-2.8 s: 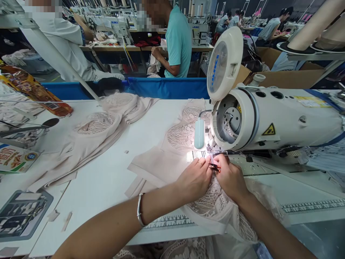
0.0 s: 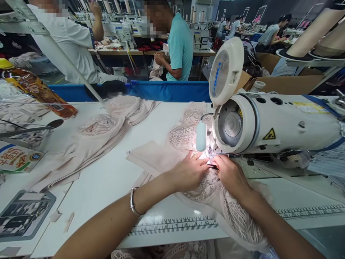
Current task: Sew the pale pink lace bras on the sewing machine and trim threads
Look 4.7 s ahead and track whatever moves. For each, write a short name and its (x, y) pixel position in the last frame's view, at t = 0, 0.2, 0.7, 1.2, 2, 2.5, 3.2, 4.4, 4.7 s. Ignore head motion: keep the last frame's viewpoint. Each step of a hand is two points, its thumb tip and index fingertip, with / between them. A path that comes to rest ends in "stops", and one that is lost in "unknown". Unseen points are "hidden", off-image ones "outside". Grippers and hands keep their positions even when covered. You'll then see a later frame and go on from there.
pale pink lace bra: (211, 187) (213, 187) (215, 185) (214, 180) (214, 175) (216, 173) (217, 175) (215, 170) (215, 170)
pale pink lace bra: (194, 114) (194, 114) (194, 114) (194, 114) (194, 114) (194, 114) (194, 114) (184, 122) (143, 120)
black thread snips: (213, 166) (220, 169) (231, 183) (222, 175) (225, 172) (228, 176) (234, 182) (244, 190) (191, 186)
left hand: (205, 172)/(204, 174) (210, 179)/(204, 173) (214, 181)/(210, 180) (212, 179)/(207, 178) (214, 180)/(209, 168) (212, 178)/(210, 167) (214, 180)/(208, 171) (182, 124)/(174, 122) (122, 100)/(141, 95)
right hand: (218, 163)/(213, 165) (220, 168)/(216, 167) (230, 179)/(223, 173) (228, 174)/(212, 159) (228, 171)/(211, 160) unknown

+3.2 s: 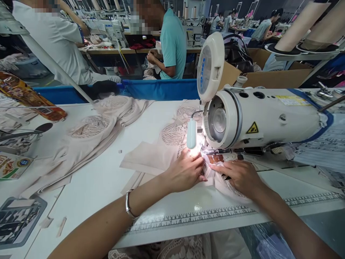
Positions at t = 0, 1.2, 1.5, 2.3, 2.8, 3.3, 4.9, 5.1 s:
pale pink lace bra: (185, 112) (176, 121) (132, 120) outside (160, 257) outside hidden hidden
black thread snips: (226, 177) (235, 184) (182, 183) (180, 160) (215, 236) outside hidden hidden
left hand: (207, 177)/(202, 168) (175, 122)/(167, 120) (110, 101)/(130, 95) unknown
right hand: (233, 170)/(213, 168) (228, 178)/(224, 175) (181, 174)/(180, 194) (172, 154)/(171, 169) (192, 240)/(210, 249) outside unknown

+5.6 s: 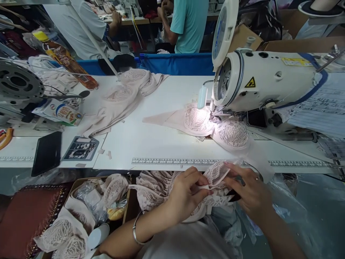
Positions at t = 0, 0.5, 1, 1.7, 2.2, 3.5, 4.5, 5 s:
pale pink lace bra: (216, 186) (213, 187) (212, 183) (222, 201) (224, 192) (229, 191) hidden (235, 215)
black thread snips: (234, 196) (245, 187) (258, 179) (242, 197) (259, 188) hidden hidden hidden
left hand: (211, 188)/(208, 188) (195, 173)/(190, 175) (192, 170)/(189, 172) (228, 193)/(222, 195) (223, 179)/(216, 184) (241, 178)/(233, 186) (239, 225)/(260, 187) (213, 215)/(227, 186)
right hand: (231, 179)/(221, 180) (246, 187)/(244, 191) (240, 171)/(238, 169) (225, 189)/(231, 195) (239, 183)/(241, 186) (237, 174)/(230, 175) unknown

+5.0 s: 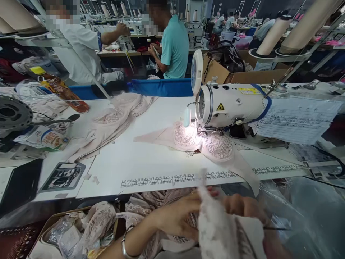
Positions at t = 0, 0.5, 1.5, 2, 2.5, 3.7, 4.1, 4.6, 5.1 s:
pale pink lace bra: (199, 143) (199, 143) (198, 143) (200, 144) (197, 142) (199, 140) (198, 140) (193, 143) (192, 144)
pale pink lace bra: (221, 227) (185, 216) (180, 199) stops
black thread snips: hidden hidden hidden (215, 142) hidden (211, 148) stops
left hand: (206, 233)/(216, 199) (154, 220)/(151, 228) (192, 151)/(191, 153) (190, 148)/(194, 146) (188, 145)/(195, 140) (197, 151)/(199, 142) (192, 145)/(197, 138) (187, 136)/(194, 136) (197, 147)/(194, 151)
right hand: outside/(230, 239) (206, 207)/(214, 212) unknown

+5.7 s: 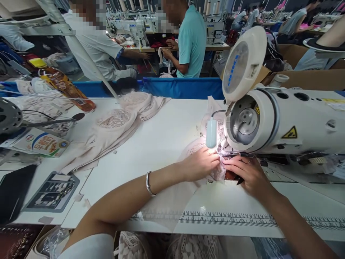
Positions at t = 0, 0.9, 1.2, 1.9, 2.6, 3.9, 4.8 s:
pale pink lace bra: (208, 164) (204, 165) (202, 166) (204, 164) (204, 164) (199, 154) (197, 149)
black thread snips: (239, 180) outside (228, 177) (243, 171) (238, 176) stops
right hand: (235, 169)/(221, 166) (258, 252)/(256, 254) (227, 175)/(223, 173) (236, 164)/(228, 168) (244, 169)/(222, 164) (241, 169)/(222, 165) (241, 168)/(224, 166)

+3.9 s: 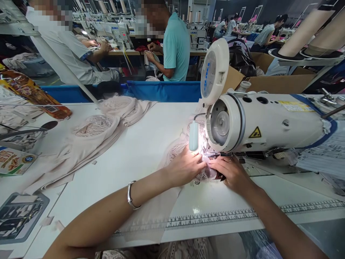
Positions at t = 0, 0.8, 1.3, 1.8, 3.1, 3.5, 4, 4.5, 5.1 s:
pale pink lace bra: (186, 157) (184, 152) (182, 148) (180, 139) (178, 131) stops
pale pink lace bra: (101, 123) (101, 123) (101, 123) (101, 123) (140, 256) (189, 198) (191, 198) (190, 200) (186, 210)
black thread snips: (222, 177) (224, 176) (223, 175) (223, 175) outside (211, 213) (215, 201) (201, 201) (191, 211)
left hand: (199, 166)/(199, 166) (200, 169)/(205, 168) (197, 162)/(203, 164) (196, 154)/(200, 157) unknown
right hand: (225, 168)/(208, 165) (225, 167)/(209, 166) (227, 170)/(210, 168) (231, 172)/(213, 169) outside (202, 212)/(199, 221) (204, 193)/(204, 205) (194, 197)/(200, 209) (192, 210)/(190, 215)

